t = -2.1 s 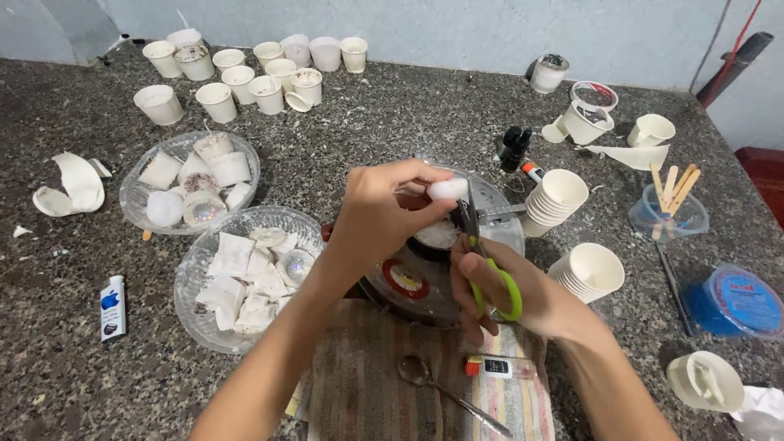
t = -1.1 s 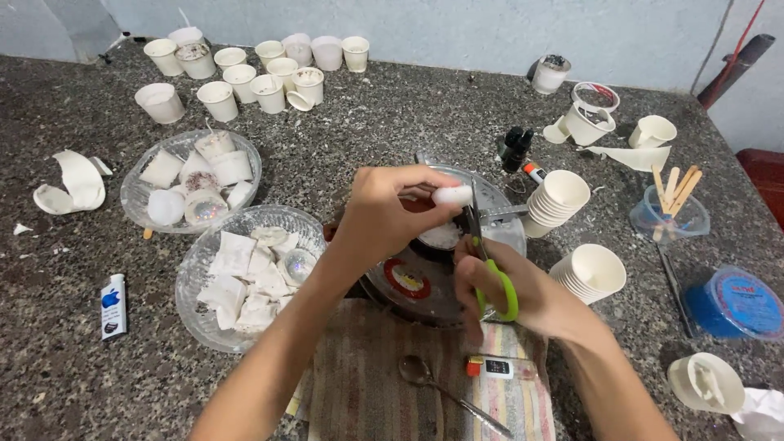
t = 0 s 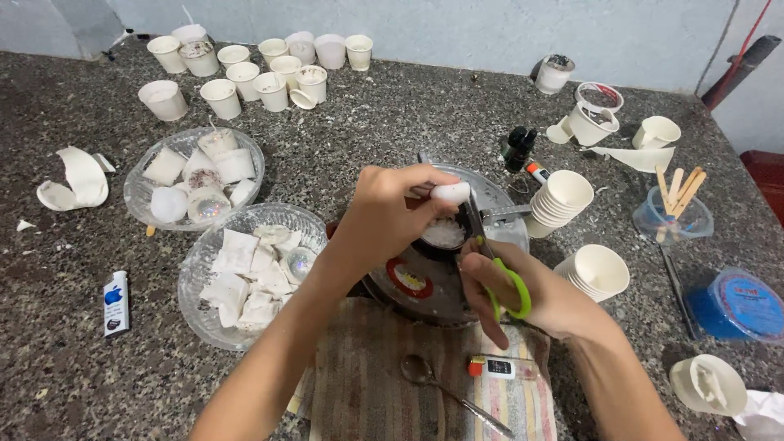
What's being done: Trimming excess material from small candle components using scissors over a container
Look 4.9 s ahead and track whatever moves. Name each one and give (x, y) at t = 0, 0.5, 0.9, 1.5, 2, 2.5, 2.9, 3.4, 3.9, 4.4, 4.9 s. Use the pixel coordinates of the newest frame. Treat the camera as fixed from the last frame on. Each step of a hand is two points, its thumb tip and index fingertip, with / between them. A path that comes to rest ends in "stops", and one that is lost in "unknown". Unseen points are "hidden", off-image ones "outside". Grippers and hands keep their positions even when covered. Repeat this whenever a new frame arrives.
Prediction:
left hand: (461, 195)/(461, 184) (464, 192)/(466, 176) (466, 194)/(464, 179) (468, 192)/(469, 178) (473, 194)/(471, 176) (470, 196)/(470, 183) (467, 202)/(464, 189) (449, 197)/(448, 169) (449, 188)/(449, 163) (455, 189)/(455, 165) (461, 193)/(462, 173)
right hand: (468, 258)/(464, 293) (469, 261)/(456, 293) (474, 253)/(457, 289) (474, 254)/(456, 297) (463, 249)/(464, 284) (472, 266)/(467, 297) (459, 280)/(467, 299) (471, 271)/(469, 303) (467, 261)/(471, 295) (481, 259)/(468, 299) (480, 263)/(464, 305)

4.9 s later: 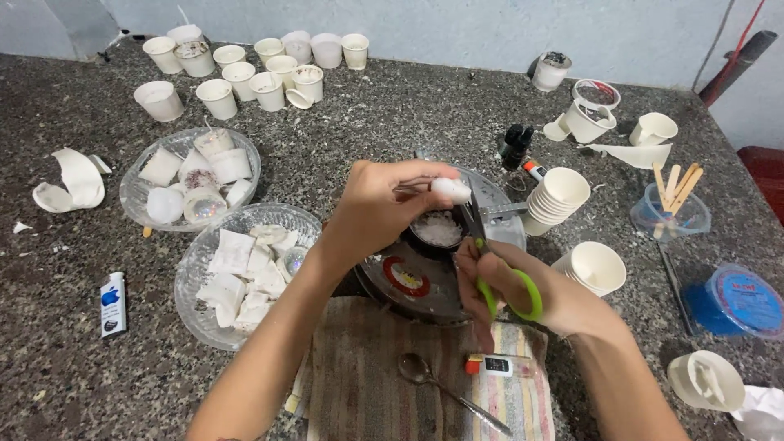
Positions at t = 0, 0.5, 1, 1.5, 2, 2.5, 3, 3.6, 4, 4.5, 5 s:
left hand: (456, 191)/(457, 171) (448, 185)/(447, 163) (454, 191)/(449, 162) (450, 182)/(455, 174) (454, 193)/(453, 168) (460, 202)/(457, 183) (454, 196)/(441, 190) (449, 204)/(444, 194) (441, 195)/(434, 192) (452, 196)/(433, 181) (467, 195)/(440, 191)
right hand: (476, 260)/(460, 302) (470, 260)/(469, 299) (470, 256)/(461, 286) (470, 258)/(458, 289) (461, 274)/(456, 292) (448, 269)/(457, 279) (445, 265)/(470, 289) (454, 281)/(453, 297) (449, 273)/(463, 299) (448, 284)/(451, 304) (439, 264)/(451, 294)

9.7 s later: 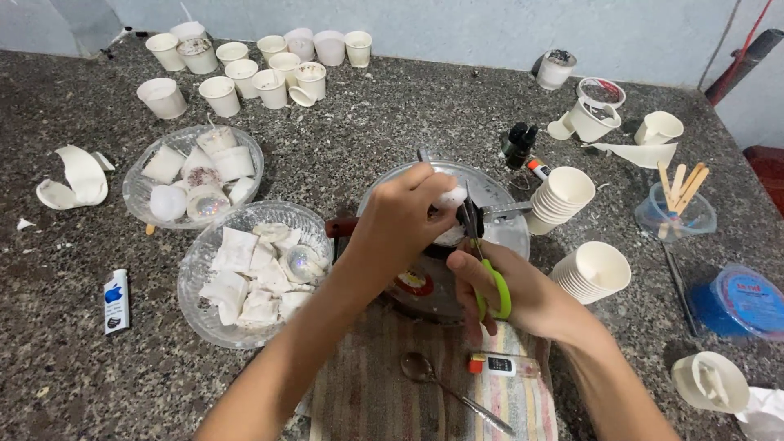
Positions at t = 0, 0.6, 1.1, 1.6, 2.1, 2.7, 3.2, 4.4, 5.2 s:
small white wax piece: (452, 197) (448, 188) (443, 183) (459, 192) (456, 186) (452, 182) (449, 179) (444, 181) (449, 196)
left hand: (459, 201)/(451, 189) (470, 202)/(454, 182) (449, 197)/(445, 171) (466, 197)/(458, 184) (449, 184)/(458, 181) (468, 195)/(451, 167) (457, 194)/(445, 162) (453, 195)/(444, 171) (461, 203)/(446, 195)
right hand: (448, 255)/(461, 299) (455, 254)/(469, 292) (453, 261)/(459, 287) (456, 257)/(465, 289) (467, 254)/(462, 292) (451, 258)/(457, 282) (445, 269)/(466, 279) (460, 257)/(450, 274) (447, 260)/(457, 279)

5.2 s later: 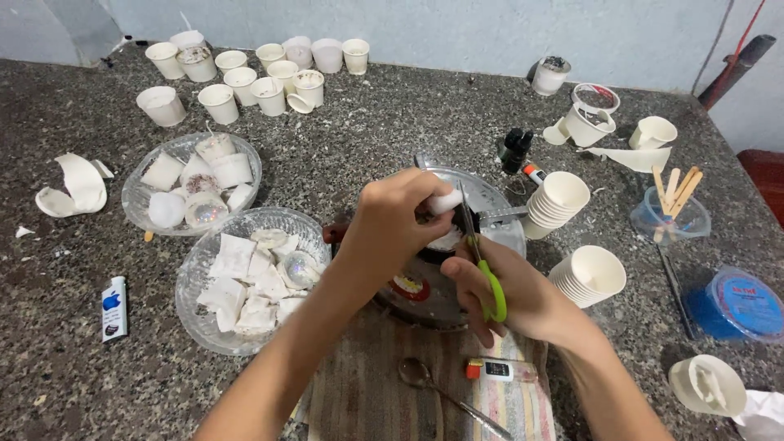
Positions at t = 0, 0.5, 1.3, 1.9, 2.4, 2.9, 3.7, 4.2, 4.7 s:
small white wax piece: (446, 201) (446, 198) (438, 187) (443, 191) (450, 194) (438, 187) (446, 191) stops
left hand: (457, 208)/(442, 201) (451, 200)/(447, 188) (449, 194)/(441, 168) (456, 195)/(442, 182) (463, 197)/(449, 183) (451, 192)/(435, 174) (457, 192)/(445, 179) (454, 195)/(443, 179) (464, 192)/(448, 178)

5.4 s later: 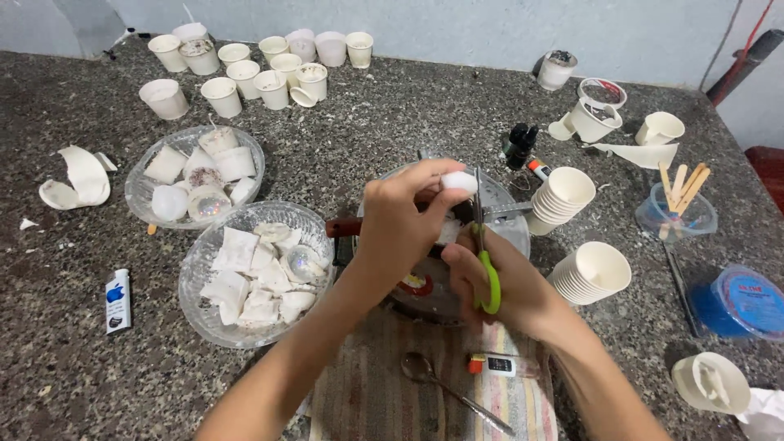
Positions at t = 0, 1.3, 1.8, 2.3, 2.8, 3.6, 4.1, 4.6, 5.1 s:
small white wax piece: (459, 183) (450, 196) (447, 190) (442, 181) (452, 189) (450, 183) (451, 179) (453, 184) (446, 179)
green-handled scissors: (481, 244) (477, 259) (478, 256) (476, 253) (477, 255) (481, 252) (483, 246) stops
left hand: (475, 188)/(465, 169) (462, 198)/(454, 177) (456, 195)/(448, 178) (454, 184)/(409, 178) (466, 186)/(416, 183) (452, 187)/(404, 175) (455, 187)/(420, 158) (460, 197)/(455, 160) (457, 198)/(448, 160)
right hand: (444, 246)/(453, 271) (445, 283)/(447, 288) (442, 272)/(465, 286) (444, 265)/(461, 284) (438, 269)/(449, 289) (448, 263)/(453, 285) (452, 253)/(455, 280) (451, 264)/(455, 281) (456, 259)/(458, 275)

